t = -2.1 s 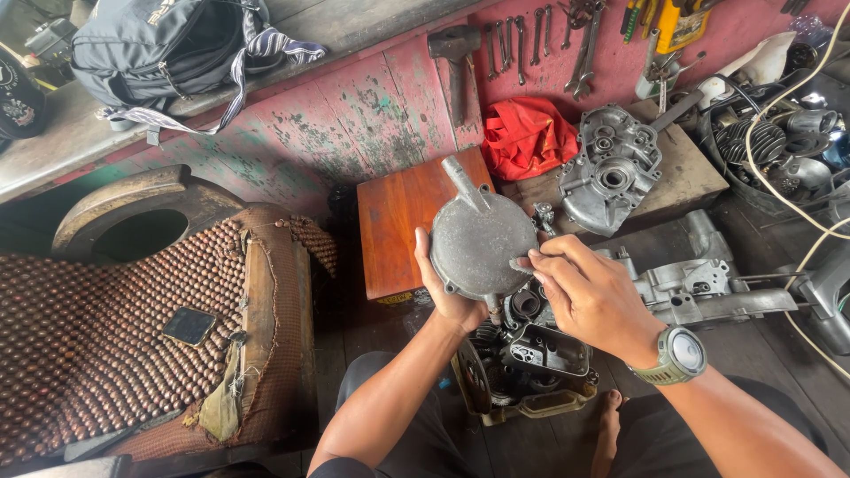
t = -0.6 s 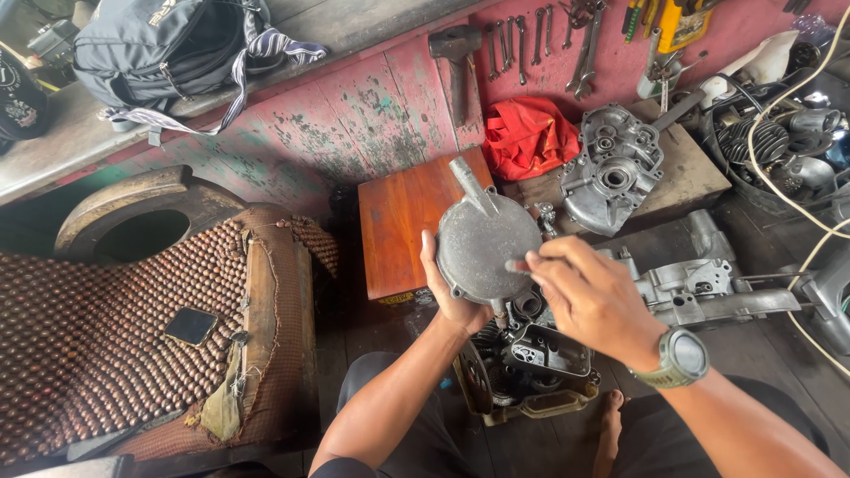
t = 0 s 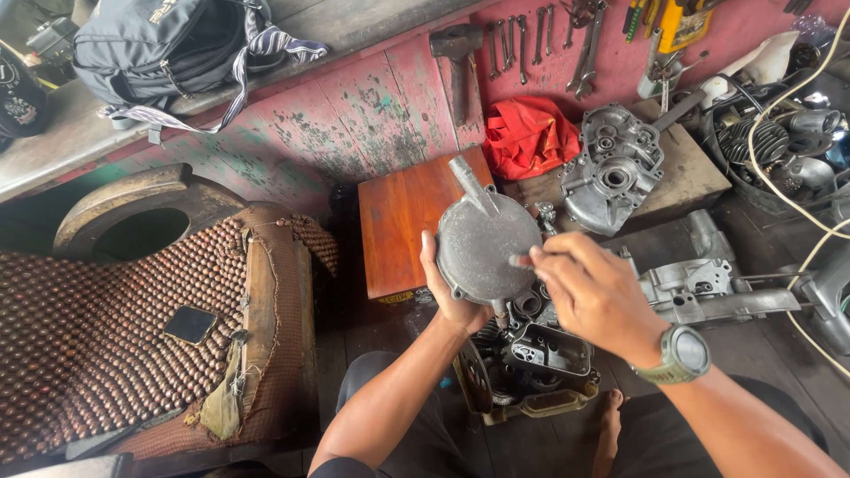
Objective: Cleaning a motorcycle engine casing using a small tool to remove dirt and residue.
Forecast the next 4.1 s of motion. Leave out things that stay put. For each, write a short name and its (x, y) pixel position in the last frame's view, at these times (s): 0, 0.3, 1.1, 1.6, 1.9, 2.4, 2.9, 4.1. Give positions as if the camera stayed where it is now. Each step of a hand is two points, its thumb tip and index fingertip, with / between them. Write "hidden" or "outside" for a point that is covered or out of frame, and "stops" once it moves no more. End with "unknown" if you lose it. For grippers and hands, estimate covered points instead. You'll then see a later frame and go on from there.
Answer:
small red-handled scraper: (525, 262) (527, 259) (521, 259) (508, 278) (504, 282) (524, 252) (515, 282) (516, 240)
left hand: (420, 232)/(481, 213) (419, 231)/(482, 212) (413, 234)/(480, 212) (411, 237)/(481, 214) (412, 238)/(479, 216) (412, 241)/(481, 222) (419, 259)/(485, 230) (434, 221)/(504, 206)
right hand: (539, 270)/(537, 272) (540, 263)/(537, 265) (535, 263)/(538, 269) (520, 279)/(521, 282) (516, 282)/(516, 287) (537, 258)/(535, 255) (530, 286)/(530, 286) (532, 246)/(530, 236)

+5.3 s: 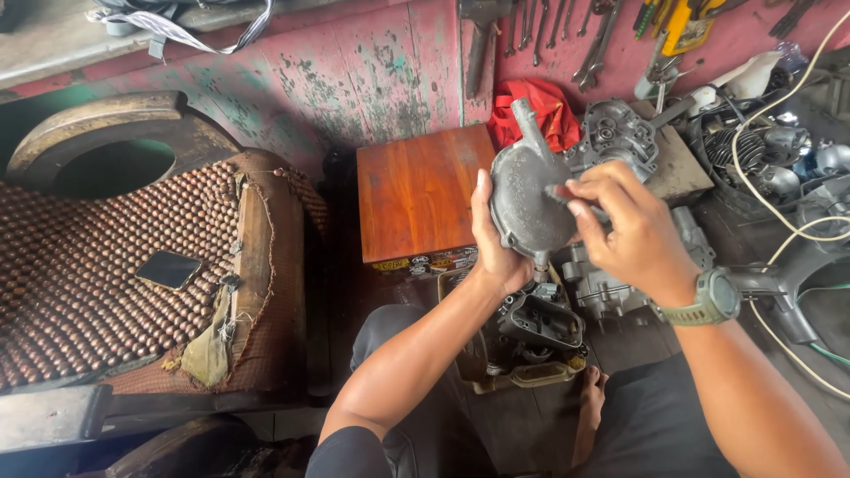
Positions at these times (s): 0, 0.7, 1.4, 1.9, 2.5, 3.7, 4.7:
round gray metal engine cover: (534, 195) (533, 210) (541, 182) (552, 179) (558, 185) (581, 191) (587, 179)
small red-handled scraper: (562, 193) (562, 212) (581, 184) (574, 163) (614, 160) (625, 168) (634, 177)
left hand: (478, 173)/(548, 165) (484, 194)/(552, 186) (489, 170)/(549, 157) (507, 162)/(565, 152) (503, 173)/(566, 154) (560, 182)/(585, 143) (574, 183)/(568, 137)
right hand: (575, 202)/(576, 192) (576, 216)/(571, 202) (565, 197)/(556, 202) (587, 161)/(581, 154) (612, 168)/(597, 160) (625, 174)/(615, 165) (609, 190)/(613, 192)

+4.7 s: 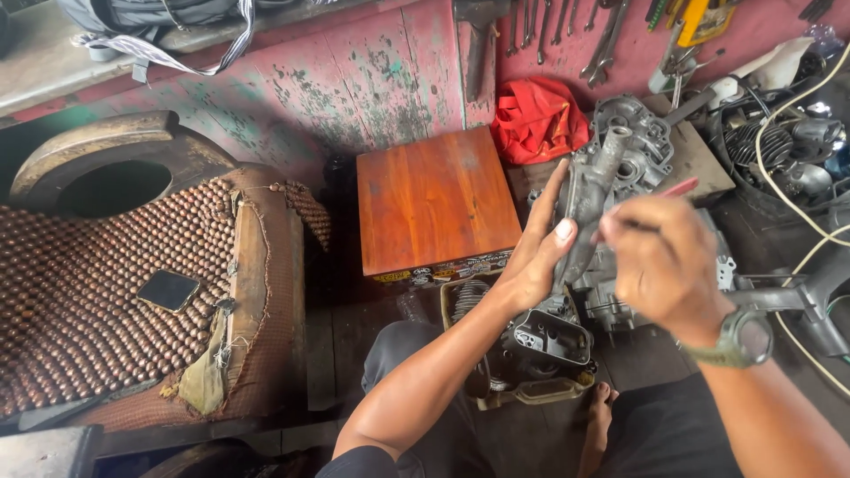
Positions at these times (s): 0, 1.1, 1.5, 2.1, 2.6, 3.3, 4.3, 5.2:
round gray metal engine cover: (584, 215) (586, 219) (586, 219) (585, 234) (583, 239) (576, 234) (572, 242) (571, 247)
small red-handled scraper: (637, 212) (624, 208) (632, 217) (607, 217) (611, 219) (614, 218) (632, 208) (618, 217)
left hand: (568, 226)/(565, 164) (589, 250)/(563, 166) (576, 238)/(560, 162) (581, 259)/(581, 172) (572, 256)/(581, 168) (557, 249)/(582, 171) (550, 255)/(579, 176) (544, 253)/(582, 180)
right hand: (610, 226)/(614, 228) (637, 198)/(637, 209) (646, 212)/(649, 216) (623, 217)/(620, 212) (616, 213)/(633, 228) (632, 227)/(627, 210) (628, 212)/(620, 205) (629, 219)/(630, 204)

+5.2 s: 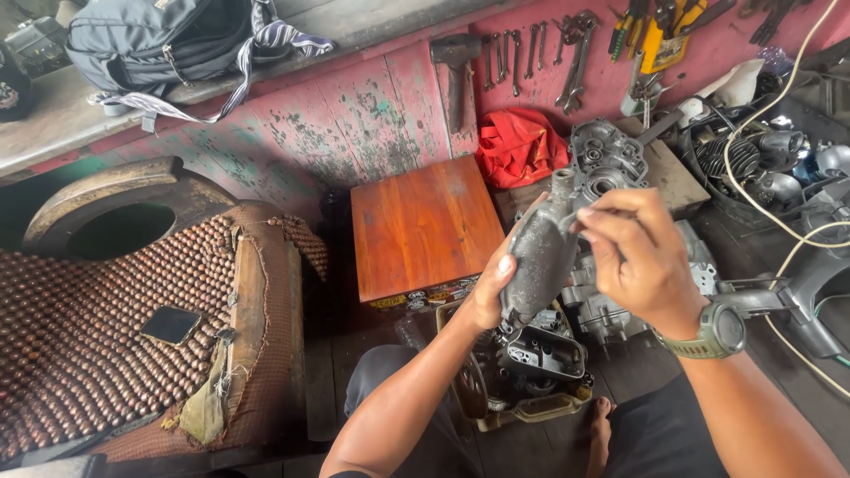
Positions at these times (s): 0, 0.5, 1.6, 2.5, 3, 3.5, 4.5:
round gray metal engine cover: (541, 255) (545, 253) (540, 258) (538, 258) (539, 264) (531, 259) (525, 264)
left hand: (513, 260)/(548, 194) (515, 259)/(548, 202) (513, 260)/(552, 201) (490, 252)/(555, 237) (485, 252)/(554, 238) (478, 258)/(538, 241) (460, 249)/(524, 242)
right hand: (589, 226)/(588, 213) (601, 220)/(594, 202) (592, 235)/(586, 227) (595, 231)/(593, 218) (608, 216)/(601, 202) (599, 213)/(590, 206) (590, 224)/(585, 215)

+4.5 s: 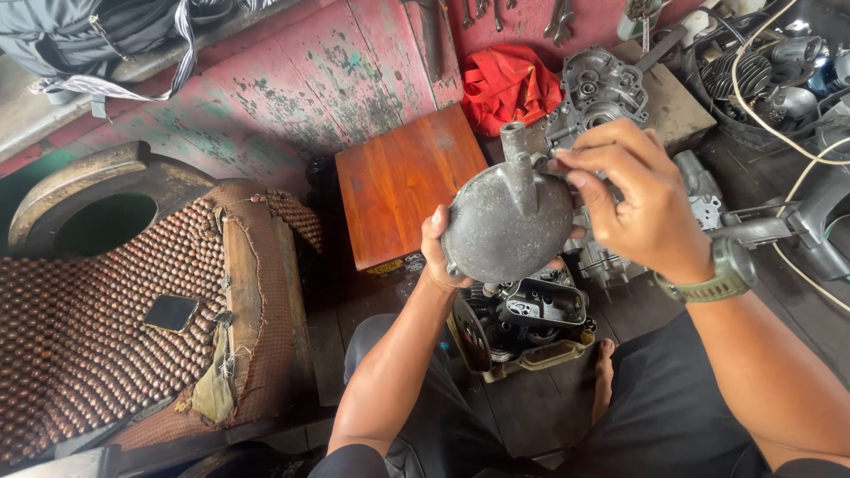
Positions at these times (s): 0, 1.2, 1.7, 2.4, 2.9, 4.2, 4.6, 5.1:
round gray metal engine cover: (510, 220) (505, 193) (491, 195) (486, 191) (490, 193) (488, 197) stops
small red-handled scraper: (558, 166) (535, 175) (528, 185) (530, 191) (530, 186) (527, 185) (526, 186) (520, 190)
left hand: (440, 212)/(508, 197) (553, 240)/(472, 131) (551, 240)/(464, 141) (548, 236)/(454, 139) (553, 243)/(460, 144) (551, 245)/(457, 146) (550, 244)/(454, 149) (546, 248)/(451, 151)
right hand: (573, 172)/(566, 162) (543, 187)/(543, 183) (538, 197)/(540, 192) (544, 203)/(544, 196) (541, 200)/(542, 192) (540, 196)/(540, 188) (538, 197)/(539, 189) (529, 201)/(537, 196)

